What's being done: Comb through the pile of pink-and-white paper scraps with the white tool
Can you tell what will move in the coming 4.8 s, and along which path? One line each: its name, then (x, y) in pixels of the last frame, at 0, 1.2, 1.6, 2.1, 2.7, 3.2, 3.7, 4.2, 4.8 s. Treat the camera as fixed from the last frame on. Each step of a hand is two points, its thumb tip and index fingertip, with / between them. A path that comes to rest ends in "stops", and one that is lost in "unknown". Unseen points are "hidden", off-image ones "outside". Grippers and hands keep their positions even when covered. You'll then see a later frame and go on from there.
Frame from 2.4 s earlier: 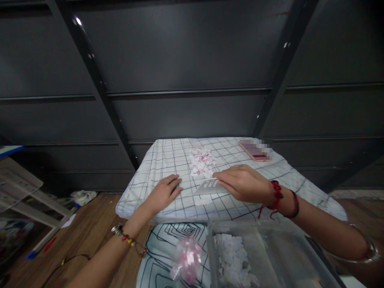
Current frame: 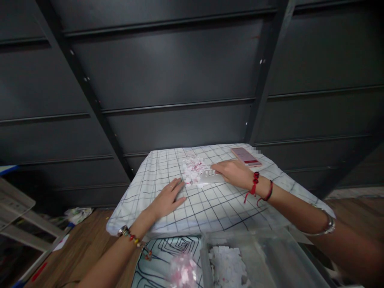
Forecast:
white plastic scraper tool: (215, 176) (219, 176) (218, 175) (221, 178) (221, 182) (224, 188) (224, 183) (220, 179) (227, 181)
right hand: (218, 172)/(216, 173) (224, 170)/(221, 171) (223, 169)/(220, 170) (226, 171)/(224, 173) (229, 175)/(226, 177) (231, 181)/(228, 183) (231, 177)/(228, 178) (227, 174)/(225, 175) (234, 177)/(230, 177)

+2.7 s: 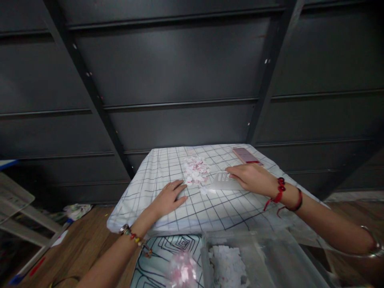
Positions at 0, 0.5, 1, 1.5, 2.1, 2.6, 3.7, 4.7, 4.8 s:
white plastic scraper tool: (224, 181) (226, 187) (227, 182) (223, 178) (230, 180) (235, 188) (229, 194) (220, 184) (217, 186)
right hand: (232, 175)/(229, 176) (235, 180)/(231, 182) (234, 176)/(231, 177) (230, 173)/(228, 174) (238, 176)/(233, 176) (243, 182)/(239, 183) (242, 190)/(235, 191) (231, 182)/(224, 181) (232, 183)/(223, 184)

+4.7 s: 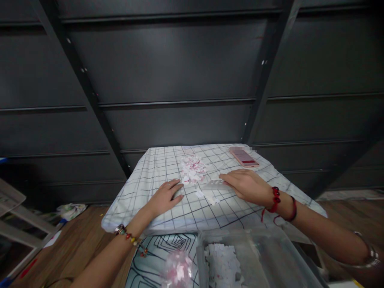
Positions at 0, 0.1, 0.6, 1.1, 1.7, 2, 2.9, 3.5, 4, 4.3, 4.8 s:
white plastic scraper tool: (217, 184) (214, 186) (219, 187) (233, 188) (222, 189) (224, 198) (231, 214) (217, 174) (216, 176) (216, 174) (218, 173)
left hand: (182, 196)/(184, 186) (182, 196)/(184, 186) (182, 196)/(184, 185) (183, 196)/(184, 186) (183, 196)/(185, 186) (187, 202)/(194, 197) (195, 218)/(204, 202) (181, 197)/(185, 186) (178, 197)/(180, 186) stops
right hand: (228, 182)/(221, 181) (229, 183)/(219, 183) (234, 182)/(223, 182) (243, 184)/(235, 184) (235, 184)/(227, 186) (233, 190)/(230, 194) (244, 207)/(241, 214) (227, 171)/(222, 172) stops

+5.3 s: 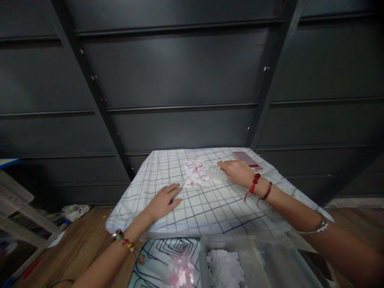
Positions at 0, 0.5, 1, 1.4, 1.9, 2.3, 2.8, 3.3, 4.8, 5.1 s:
white plastic scraper tool: (219, 173) (217, 180) (216, 177) (219, 174) (218, 178) (218, 178) (221, 175) (221, 175) (217, 178) (216, 183)
right hand: (225, 169)/(221, 169) (225, 176)/(221, 177) (223, 176)/(218, 176) (228, 172)/(222, 172) (229, 176)/(223, 177) (228, 175)/(223, 176) (232, 174)/(226, 174) (230, 174)/(225, 174) (226, 177)/(221, 177) (225, 180)/(219, 180)

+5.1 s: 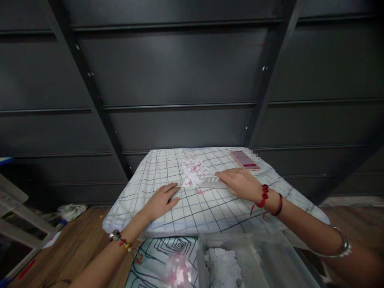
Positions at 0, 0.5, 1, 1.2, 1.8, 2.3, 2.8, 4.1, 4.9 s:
white plastic scraper tool: (214, 182) (212, 185) (205, 189) (209, 187) (202, 194) (200, 197) (171, 228) (210, 159) (204, 169)
left hand: (179, 199)/(180, 189) (179, 199)/(180, 189) (179, 199)/(180, 189) (179, 199)/(180, 189) (176, 201)/(178, 191) (159, 213)/(164, 198) (158, 213)/(163, 198) (178, 174)/(176, 166) (179, 178)/(178, 171)
right hand: (223, 179)/(217, 179) (222, 184)/(215, 183) (215, 189)/(209, 189) (219, 185)/(214, 184) (214, 193)/(208, 194) (216, 199)/(207, 197) (188, 224)/(181, 226) (214, 156)/(209, 151) (216, 164)/(202, 162)

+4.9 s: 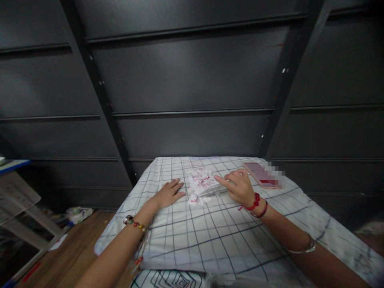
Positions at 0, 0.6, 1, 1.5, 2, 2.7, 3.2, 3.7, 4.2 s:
white plastic scraper tool: (214, 188) (215, 192) (215, 193) (217, 195) (223, 197) (232, 197) stops
right hand: (229, 183)/(212, 178) (228, 185)/(215, 181) (226, 186)/(213, 181) (223, 185)/(216, 180) (226, 184)/(221, 179) (231, 182)/(227, 179) stops

